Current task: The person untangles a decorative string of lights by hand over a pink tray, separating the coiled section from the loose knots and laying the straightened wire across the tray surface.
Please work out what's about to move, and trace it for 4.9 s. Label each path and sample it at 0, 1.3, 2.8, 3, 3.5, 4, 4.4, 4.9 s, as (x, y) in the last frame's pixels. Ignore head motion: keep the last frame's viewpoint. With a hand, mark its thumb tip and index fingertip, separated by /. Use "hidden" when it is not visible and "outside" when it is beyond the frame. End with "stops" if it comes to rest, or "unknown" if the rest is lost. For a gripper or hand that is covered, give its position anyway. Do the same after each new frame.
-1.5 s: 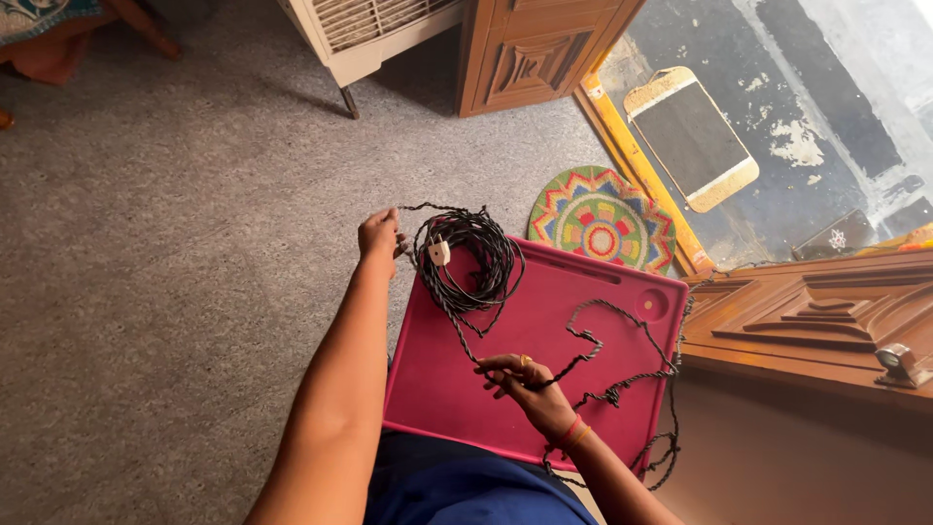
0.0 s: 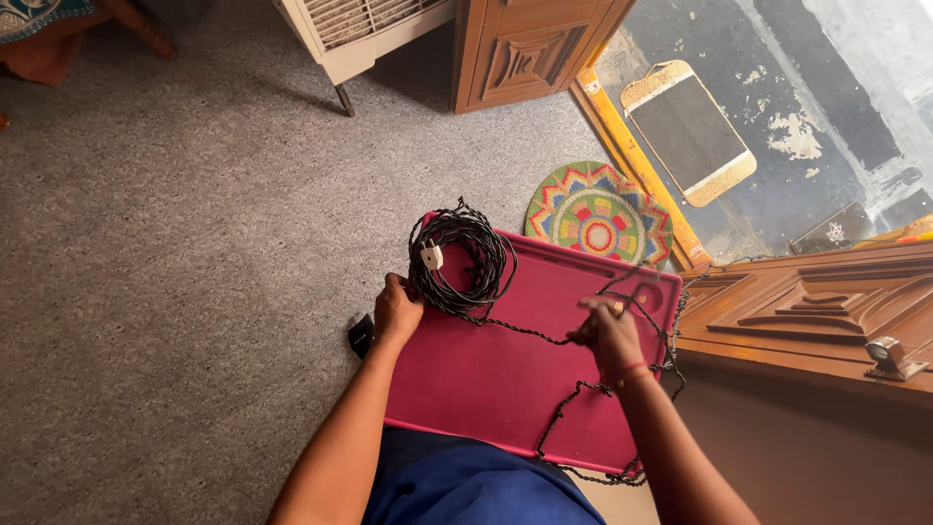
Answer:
black twisted string of lights with white plug: (478, 292) (479, 291) (515, 316) (515, 316) (515, 318) (512, 321) (516, 324) (505, 331)
left hand: (422, 296)/(404, 284) (443, 240)/(415, 213) (535, 220)/(559, 217) (531, 221)/(539, 225) (515, 224)/(528, 228) (495, 233)/(499, 229) (517, 284)/(494, 230) (514, 282)/(493, 231)
right hand: (593, 306)/(582, 303) (584, 255)/(575, 267) (550, 248)/(542, 231) (552, 258)/(546, 238) (555, 314)/(561, 276) (547, 310)/(543, 309) (554, 324)/(562, 329) (614, 410)/(622, 423)

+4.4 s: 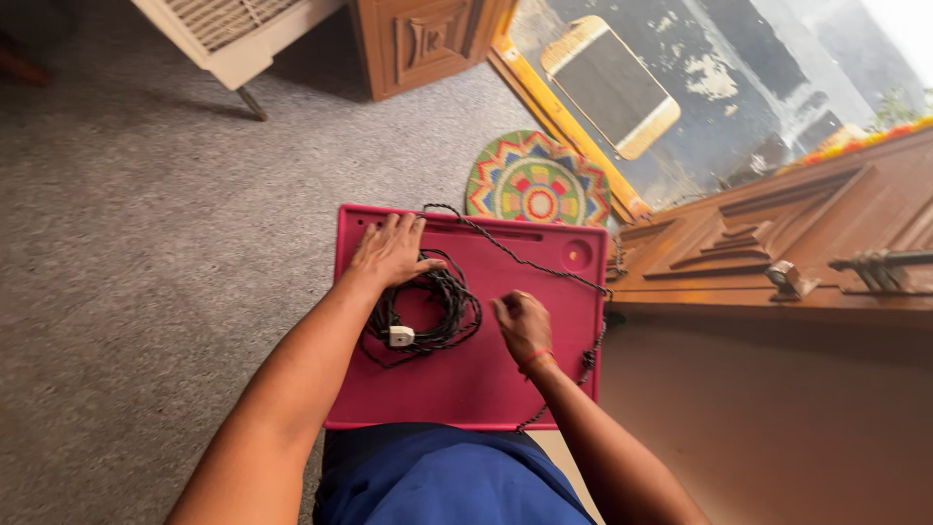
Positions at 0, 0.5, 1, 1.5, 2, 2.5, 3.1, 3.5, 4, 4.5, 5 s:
black twisted string of lights with white plug: (456, 309) (452, 317) (455, 317) (453, 316) (445, 312) (442, 302) (448, 306) (466, 321) (439, 278) (432, 270) (430, 278)
left hand: (449, 269)/(419, 217) (447, 267)/(420, 219) (444, 261)/(419, 218) (422, 237)/(419, 222) (413, 239)/(416, 222) (402, 238)/(389, 231) (405, 237)/(399, 233) (540, 245)/(549, 224) (594, 246)/(609, 235) (585, 242)/(586, 246) (575, 259)/(580, 258)
right hand: (494, 301)/(503, 305) (572, 372)/(582, 383) (680, 361)/(665, 355) (716, 342)/(698, 328) (606, 351)/(591, 334) (528, 343)/(522, 335) (496, 347)/(495, 338) (484, 352)/(491, 346) (465, 360)/(468, 358) (481, 353)/(479, 348) (479, 355)/(483, 349)

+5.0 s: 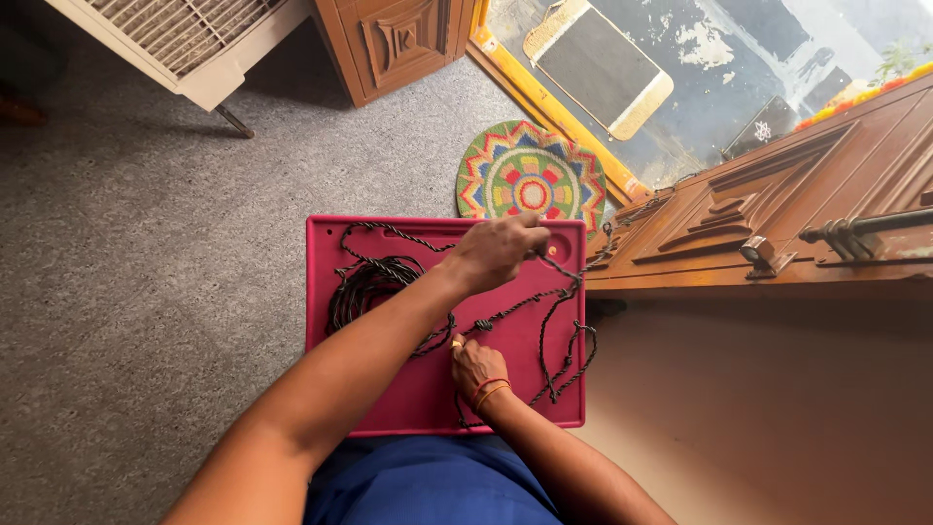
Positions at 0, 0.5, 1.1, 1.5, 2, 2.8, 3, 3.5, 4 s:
black twisted string of lights with white plug: (397, 277) (423, 321) (408, 317) (406, 317) (405, 315) (403, 315) (408, 310) (420, 305) (419, 310)
left hand: (534, 248)/(539, 247) (416, 301)/(429, 293) (378, 388)/(344, 325) (353, 415)/(342, 362) (281, 390)/(305, 379) (243, 407)/(261, 392) (249, 414)/(262, 408) (288, 428)/(288, 400) (319, 423)/(342, 398)
right hand: (459, 349)/(463, 343) (459, 358)/(462, 342) (448, 360)/(457, 349) (456, 370)/(458, 338) (445, 400)/(456, 353) (438, 426)/(442, 394) (441, 414)/(450, 403) (447, 411)/(450, 401) (439, 410)/(446, 400)

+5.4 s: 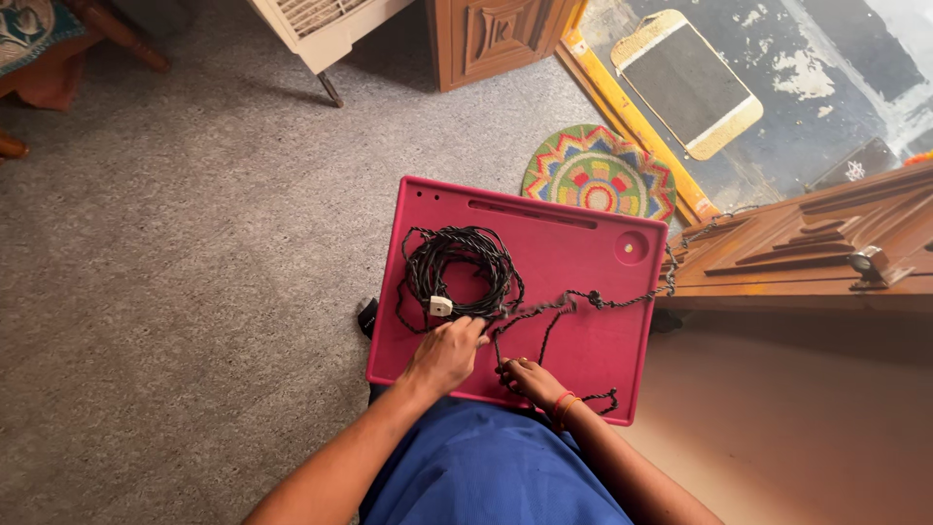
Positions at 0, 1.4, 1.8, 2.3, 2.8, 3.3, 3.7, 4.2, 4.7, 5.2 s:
left hand: (487, 337)/(479, 336) (524, 296)/(503, 237) (510, 321)/(499, 307) (494, 362)/(497, 362) (489, 363)/(494, 360) (494, 363)/(498, 361) (520, 372)/(529, 333) (553, 414)/(570, 362) (576, 399)/(569, 386) (518, 335)/(531, 348)
right hand: (510, 360)/(501, 374) (500, 378)/(502, 376) (500, 377)/(503, 373) (532, 357)/(539, 359) (546, 350)/(555, 353) (589, 333)/(590, 337) (604, 295)/(584, 285) (579, 276)/(573, 269) (578, 256)/(565, 253) (521, 280)/(506, 282)

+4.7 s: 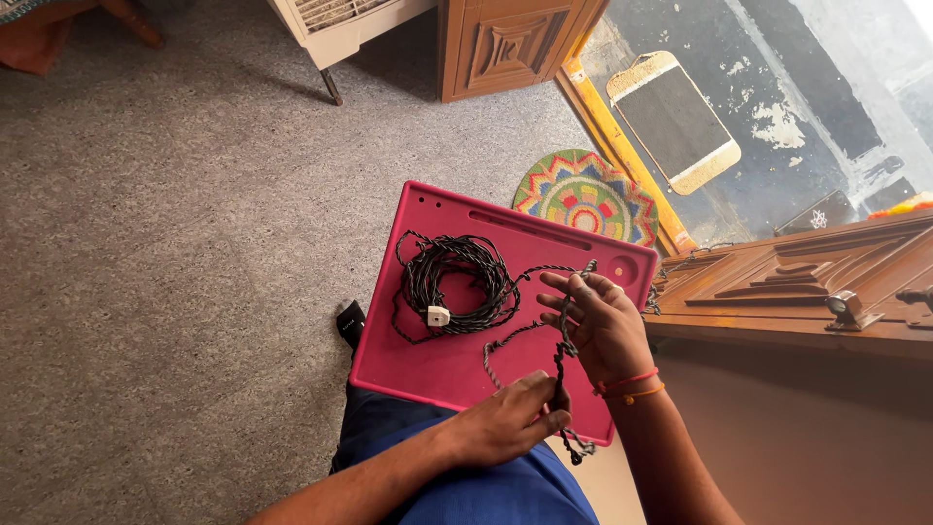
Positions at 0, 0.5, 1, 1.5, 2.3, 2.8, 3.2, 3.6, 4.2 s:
black twisted string of lights with white plug: (493, 292) (489, 285) (491, 289) (474, 262) (502, 298) (497, 307) (500, 298) stops
left hand: (569, 417)/(561, 404) (520, 349)/(531, 363) (442, 282)/(457, 262) (581, 347)/(593, 338) (782, 446)/(756, 461) (545, 219)/(538, 252) (416, 159)/(442, 193) (374, 206)/(389, 205) (372, 238)/(377, 219)
right hand: (580, 278)/(567, 274) (521, 296)/(504, 297) (523, 389)/(511, 383) (536, 446)/(549, 441) (462, 344)/(458, 337) (517, 340)/(508, 345) (521, 312)/(515, 320) (514, 306)/(522, 314) (498, 364)/(503, 361)

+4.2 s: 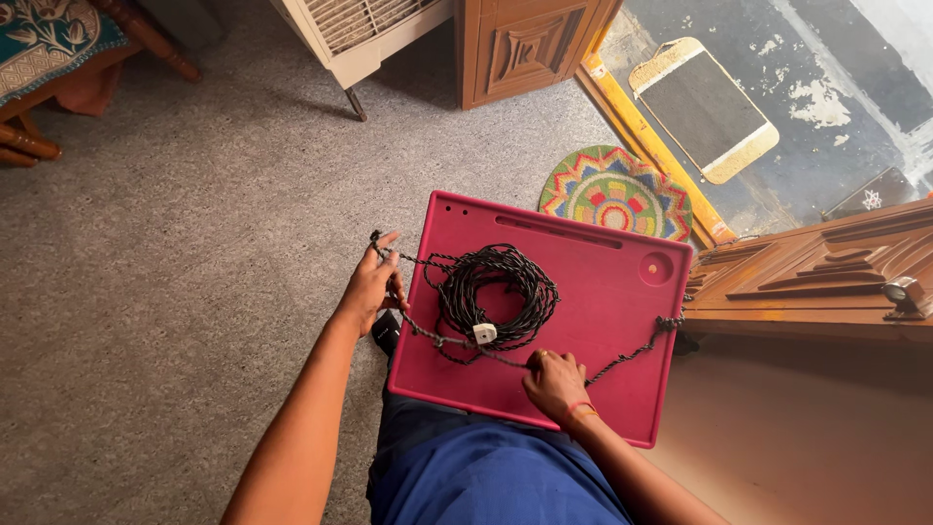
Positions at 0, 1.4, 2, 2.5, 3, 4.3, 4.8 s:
black twisted string of lights with white plug: (528, 306) (525, 304) (526, 313) (525, 303) (521, 303) (537, 311) (533, 327)
left hand: (396, 253)/(399, 234) (410, 300)/(399, 295) (530, 283)/(517, 282) (487, 222)/(478, 215) (453, 234)/(448, 224) (486, 257)/(524, 235) (562, 285)/(575, 245)
right hand: (528, 372)/(533, 368) (603, 381)/(600, 383) (594, 374)/(589, 374) (642, 374)/(633, 372) (679, 357)/(672, 347) (662, 316)/(665, 316) (657, 312)/(660, 311)

